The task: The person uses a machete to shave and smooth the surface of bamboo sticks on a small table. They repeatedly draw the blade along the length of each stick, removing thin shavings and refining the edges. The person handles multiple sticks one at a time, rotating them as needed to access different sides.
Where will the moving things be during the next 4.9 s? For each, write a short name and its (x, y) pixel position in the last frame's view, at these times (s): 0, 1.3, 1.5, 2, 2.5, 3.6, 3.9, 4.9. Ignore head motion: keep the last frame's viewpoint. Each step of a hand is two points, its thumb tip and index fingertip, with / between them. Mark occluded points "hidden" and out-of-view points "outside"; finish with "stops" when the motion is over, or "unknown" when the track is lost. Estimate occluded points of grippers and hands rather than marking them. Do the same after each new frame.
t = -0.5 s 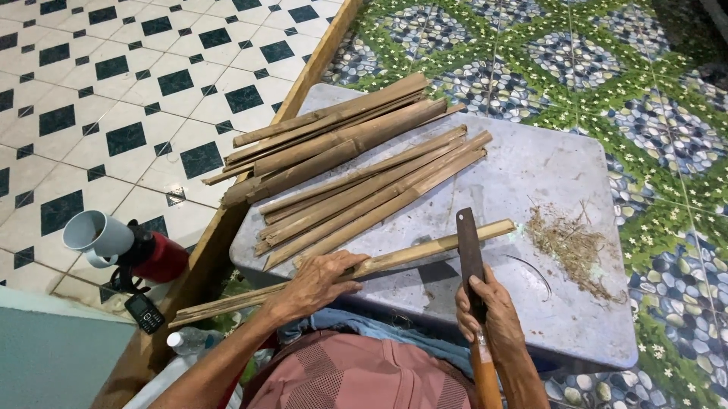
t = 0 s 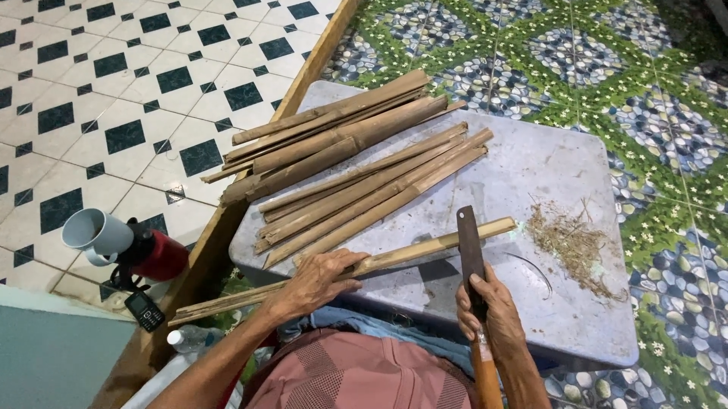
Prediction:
machete with orange wooden handle: (479, 309) (480, 314) (479, 308) (453, 309) (488, 301) (482, 306) (444, 316) (432, 324)
long thin bamboo strip: (350, 269) (351, 270) (362, 265) (384, 264) (382, 264) (361, 245) (380, 261) (379, 265)
left hand: (361, 285)/(368, 254) (360, 285)/(367, 258) (367, 283)/(376, 255) (382, 277)/(385, 256) (365, 278)/(377, 256) (341, 268)/(352, 250) (360, 275)/(367, 266) (371, 278)/(375, 269)
right hand: (471, 276)/(467, 264) (480, 273)/(470, 258) (475, 272)/(475, 242) (445, 279)/(445, 244) (482, 270)/(481, 233) (480, 280)/(478, 238) (437, 290)/(435, 248) (419, 298)/(418, 250)

